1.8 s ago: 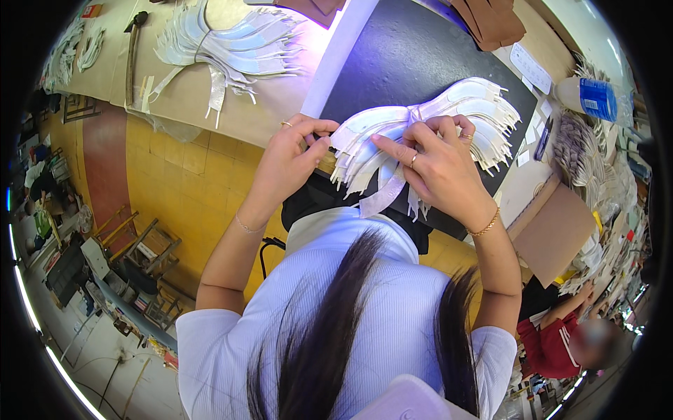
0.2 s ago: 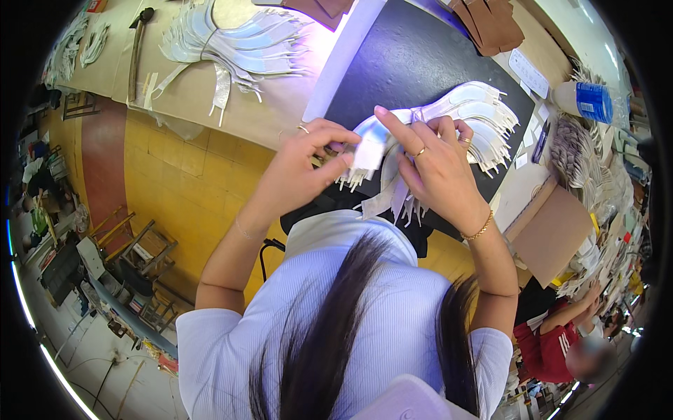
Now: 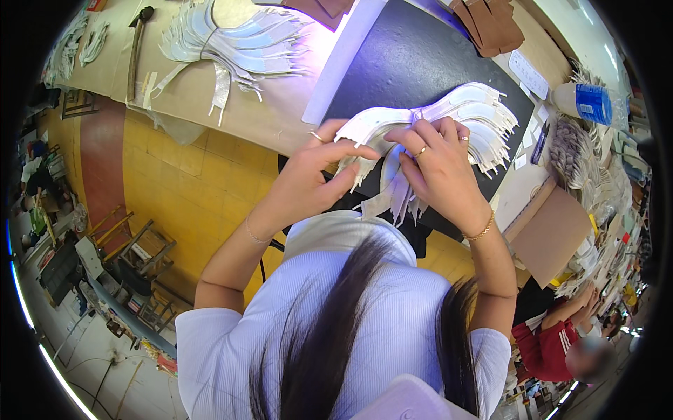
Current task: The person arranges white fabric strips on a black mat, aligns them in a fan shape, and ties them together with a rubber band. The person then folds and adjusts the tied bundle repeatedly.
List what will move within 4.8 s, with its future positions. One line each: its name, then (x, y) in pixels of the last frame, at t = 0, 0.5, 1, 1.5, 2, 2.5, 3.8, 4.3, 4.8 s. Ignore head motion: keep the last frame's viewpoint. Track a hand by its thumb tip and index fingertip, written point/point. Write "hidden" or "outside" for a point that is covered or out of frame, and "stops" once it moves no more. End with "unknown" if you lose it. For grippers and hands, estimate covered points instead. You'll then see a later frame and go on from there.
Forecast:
left hand: (352, 168)/(372, 154) (376, 110)/(403, 102) (330, 135)/(352, 134) (371, 118)/(373, 134) (370, 104)/(386, 116) (367, 104)/(381, 102) (329, 115)/(352, 115) (330, 110)/(347, 110) (315, 144)/(330, 142)
right hand: (406, 156)/(386, 127) (415, 155)/(400, 106) (418, 155)/(406, 100) (417, 155)/(392, 120) (415, 152)/(408, 141) (409, 163)/(405, 149) (418, 159)/(394, 102) (421, 158)/(413, 142) (421, 159)/(412, 141)

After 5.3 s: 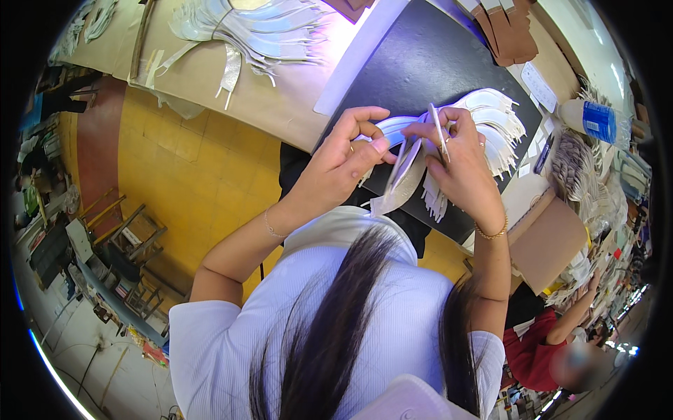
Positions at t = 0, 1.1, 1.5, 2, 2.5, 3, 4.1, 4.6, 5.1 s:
tied bundle of white fabric strips: (429, 125) (431, 127) (430, 126) (430, 127) (429, 127) (430, 126) (426, 128) (446, 134) (443, 136)
left hand: (380, 143)/(381, 113) (326, 92)/(351, 89) (320, 115)/(340, 119) (339, 122)/(355, 121) (344, 159)/(354, 140) (345, 160)/(361, 144) (429, 216)/(436, 168) (376, 174)/(373, 159) (373, 174)/(370, 169)
right hand: (432, 161)/(419, 136) (437, 161)/(424, 145) (440, 161)/(421, 145) (441, 161)/(419, 142) (439, 161)/(417, 140) (440, 162)/(417, 140) (416, 158)/(391, 111) (403, 148)/(409, 140) (389, 162)/(397, 150)

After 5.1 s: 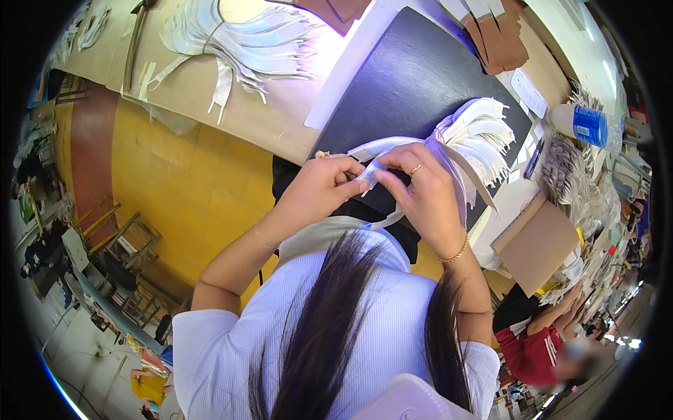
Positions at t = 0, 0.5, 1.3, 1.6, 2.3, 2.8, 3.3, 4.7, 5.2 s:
left hand: (363, 186)/(360, 181) (376, 177)/(378, 171) (354, 171)/(353, 171) (360, 181)/(357, 177) (389, 201)/(357, 153) (359, 173)/(360, 172) (353, 162)/(356, 170) (360, 166)/(362, 168) (360, 166)/(362, 166)
right hand: (379, 175)/(387, 163) (384, 172)/(389, 159) (494, 135)/(474, 133) (471, 134)/(462, 142) (428, 140)/(437, 151) (383, 144)/(382, 126) (386, 166)/(376, 151) (383, 154)/(384, 149) (380, 152)/(384, 150)

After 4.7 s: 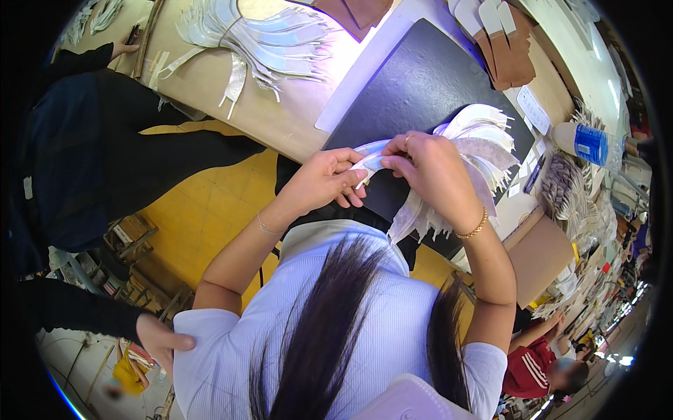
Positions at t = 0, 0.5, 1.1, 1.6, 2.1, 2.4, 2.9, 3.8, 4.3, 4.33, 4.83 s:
left hand: (366, 170)/(367, 172) (366, 171)/(367, 171) (366, 164)/(366, 170) (371, 159)/(366, 169) (370, 158)/(367, 168) (371, 160)/(365, 169) (372, 161)/(363, 170) (375, 133)/(350, 136) (410, 147)/(392, 150) stops
right hand: (390, 160)/(391, 155) (387, 158)/(390, 157) (385, 155)/(389, 152) (384, 154)/(392, 147) (408, 156)/(410, 141) (408, 153)/(410, 139) (411, 147)/(408, 134) (384, 147)/(388, 132) (379, 141)/(382, 136) (379, 141)/(382, 137) (374, 145)/(381, 142)

